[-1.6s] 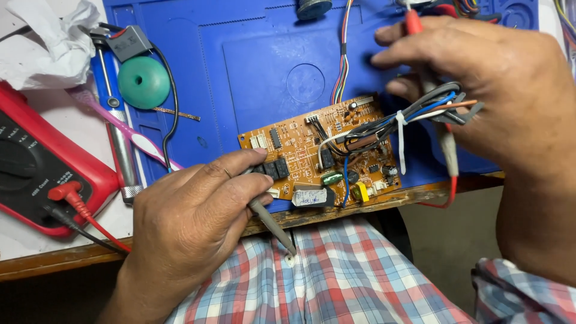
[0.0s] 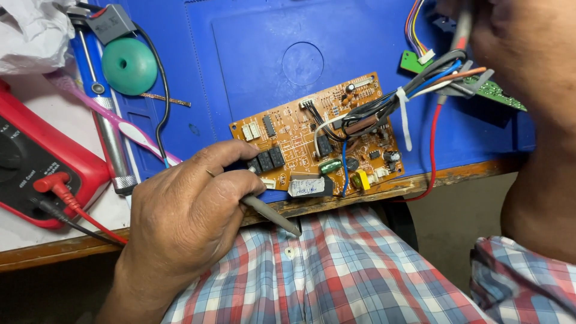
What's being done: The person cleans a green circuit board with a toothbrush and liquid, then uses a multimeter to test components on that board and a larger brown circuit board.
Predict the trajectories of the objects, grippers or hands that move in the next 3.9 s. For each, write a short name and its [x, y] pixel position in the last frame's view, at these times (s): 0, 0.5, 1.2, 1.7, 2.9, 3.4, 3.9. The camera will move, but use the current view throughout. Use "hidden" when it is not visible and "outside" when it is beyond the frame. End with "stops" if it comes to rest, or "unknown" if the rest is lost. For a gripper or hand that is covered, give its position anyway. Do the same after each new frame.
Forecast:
red-tipped multimeter probe: hidden [481, 189] [444, 182] [459, 179] [427, 181] [427, 190] [429, 195]

